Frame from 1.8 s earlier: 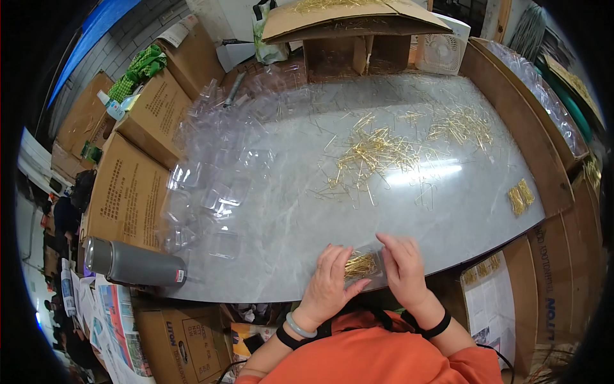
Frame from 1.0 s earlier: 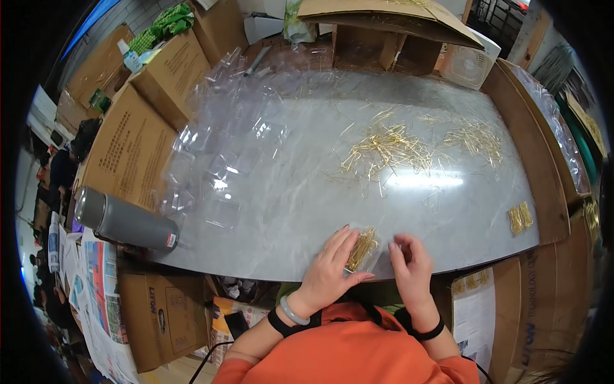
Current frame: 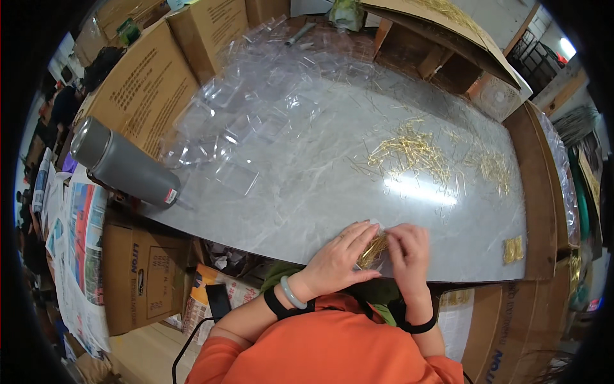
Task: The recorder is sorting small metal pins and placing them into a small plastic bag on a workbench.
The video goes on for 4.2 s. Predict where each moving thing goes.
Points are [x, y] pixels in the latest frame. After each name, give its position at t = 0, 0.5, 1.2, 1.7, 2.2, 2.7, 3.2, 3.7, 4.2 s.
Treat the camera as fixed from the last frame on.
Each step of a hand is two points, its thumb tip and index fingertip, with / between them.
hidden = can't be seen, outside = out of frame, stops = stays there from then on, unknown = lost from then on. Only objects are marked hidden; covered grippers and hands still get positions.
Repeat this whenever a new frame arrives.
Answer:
small clear plastic box of gold pins: [372, 250] [371, 254] [368, 254] [364, 249] [368, 243] [331, 223] [330, 221] [328, 219] [324, 218]
left hand: [376, 275]/[375, 225] [377, 279]/[378, 225] [375, 278]/[373, 218] [371, 283]/[359, 219] [361, 267]/[362, 223] [331, 248]/[317, 200] [330, 245]/[314, 200] [329, 241]/[311, 198] [322, 241]/[309, 194]
right hand: [388, 240]/[389, 232] [388, 234]/[388, 226] [383, 251]/[381, 234] [363, 262]/[373, 230] [392, 206]/[394, 181] [396, 169]/[384, 158] [404, 188]/[395, 173] [414, 195]/[405, 177] [400, 236]/[409, 205]

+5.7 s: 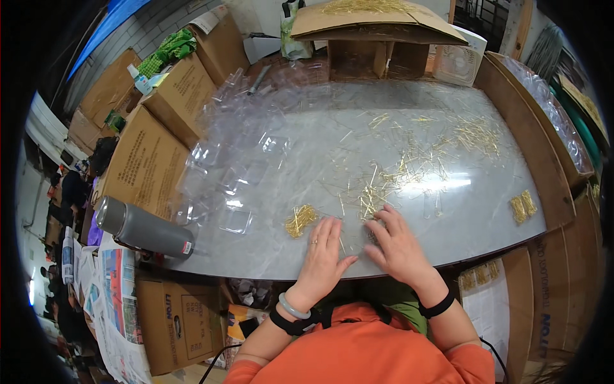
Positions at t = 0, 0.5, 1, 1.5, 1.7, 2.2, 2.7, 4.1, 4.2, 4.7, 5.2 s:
bunch of gold metal pins: [370, 206] [362, 219] [355, 230] [359, 239] [366, 236] [367, 237] [365, 240] [363, 246] [359, 250] [373, 250] [379, 251]
left hand: [352, 257]/[338, 220] [353, 257]/[340, 222] [355, 258]/[343, 222] [355, 259]/[352, 225] [363, 257]/[359, 229] [367, 260]/[356, 229] [363, 267]/[349, 230] [353, 263]/[354, 223] [354, 262]/[352, 222] [371, 268]/[372, 232] [372, 270]/[374, 236]
right hand: [367, 250]/[367, 224] [368, 248]/[363, 228] [367, 246]/[362, 229] [379, 247]/[362, 230] [384, 212]/[364, 202] [382, 188]/[379, 175] [404, 244]/[414, 235] [363, 264]/[368, 224] [365, 267]/[361, 235] [383, 256]/[377, 242] [382, 214]/[390, 209]

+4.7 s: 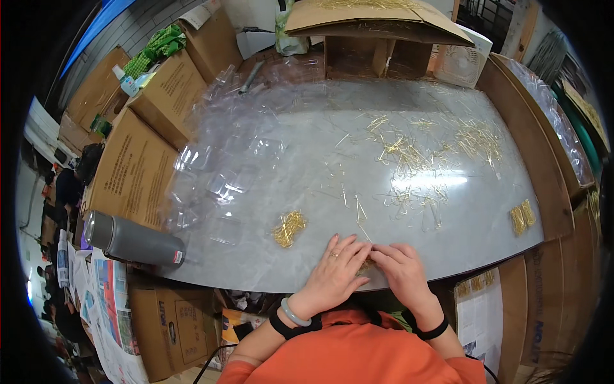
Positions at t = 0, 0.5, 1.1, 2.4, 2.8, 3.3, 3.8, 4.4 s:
left hand: [365, 280]/[368, 244] [367, 283]/[369, 249] [366, 278]/[346, 231] [368, 276]/[373, 247] [369, 279]/[372, 244] [371, 278]/[370, 244] [374, 283]/[374, 246] [374, 283]/[375, 246]
right hand: [378, 268]/[372, 254] [378, 225]/[386, 220] [395, 248]/[389, 233] [383, 276]/[389, 241] [384, 271]/[386, 247] [393, 256]/[378, 239] [398, 250]/[401, 236] [397, 278]/[404, 268]

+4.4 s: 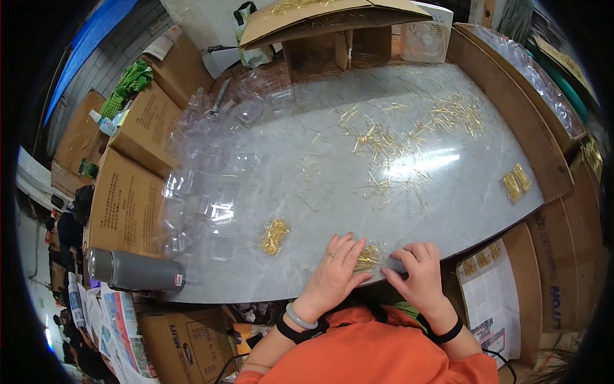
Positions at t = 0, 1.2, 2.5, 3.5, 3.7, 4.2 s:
bunch of gold metal pins: [368, 256] [350, 262] [353, 254] [353, 262] [354, 264] [354, 267]
left hand: [369, 276]/[363, 239] [370, 291]/[344, 228] [337, 269]/[326, 243] [360, 297]/[341, 263] [356, 286]/[341, 249] [337, 263]/[334, 252]
right hand: [391, 268]/[396, 257] [361, 276]/[357, 247] [363, 265]/[357, 237] [359, 274]/[352, 248] [361, 277]/[354, 250] [361, 280]/[354, 256]

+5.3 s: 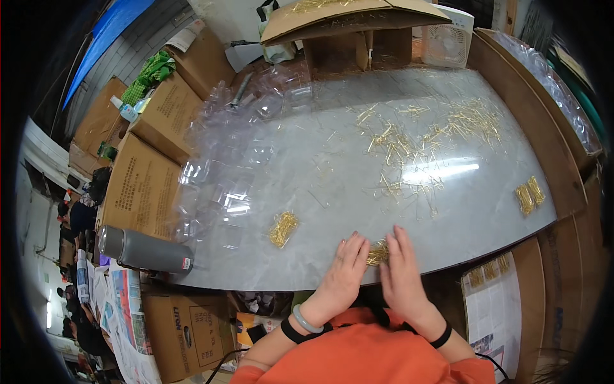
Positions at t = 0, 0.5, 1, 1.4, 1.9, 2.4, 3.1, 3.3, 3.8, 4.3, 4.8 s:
small clear plastic box of gold pins: [283, 229] [283, 229] [283, 229] [287, 226] [338, 312] [335, 310] [349, 254] [357, 254] [360, 254] [351, 257] [357, 252]
bunch of gold metal pins: [377, 252] [366, 257] [359, 257] [360, 255] [358, 256] [342, 305] hidden hidden hidden hidden hidden
left hand: [362, 267]/[366, 242] [360, 266]/[361, 235] [275, 251]/[279, 250] [277, 235]/[281, 240] [324, 309]/[326, 315] [329, 304]/[334, 308] [342, 257]/[330, 240] [354, 267]/[335, 235] [356, 268]/[336, 234] [356, 266]/[341, 234] [357, 265]/[350, 237]
right hand: [384, 263]/[387, 235] [375, 265]/[369, 242] [381, 261]/[370, 242] [381, 258]/[369, 241] [378, 262]/[367, 245] [361, 311]/[349, 296] [366, 256]/[365, 237] [367, 262]/[377, 231] [361, 268]/[376, 228] [357, 265]/[348, 242] [368, 265]/[378, 231]

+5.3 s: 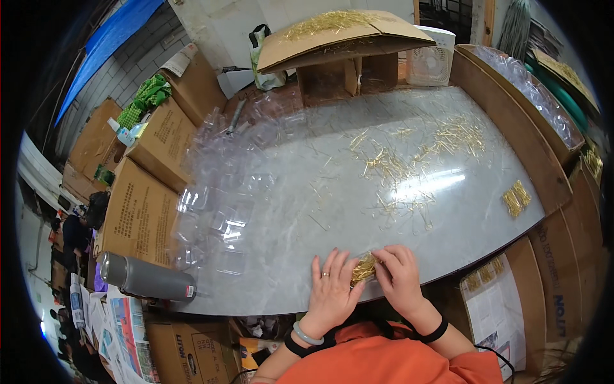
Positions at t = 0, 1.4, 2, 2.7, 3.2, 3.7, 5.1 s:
left hand: [362, 283]/[353, 259] [367, 280]/[349, 246] [363, 280]/[357, 253] [362, 281]/[352, 248] [363, 280]/[342, 246] [364, 281]/[339, 244] [364, 284]/[337, 244]
right hand: [375, 270]/[376, 251] [382, 278]/[389, 239] [378, 260]/[378, 240] [373, 249]/[372, 243] [364, 265]/[362, 257] [367, 256]/[360, 251] [359, 269]/[360, 257]

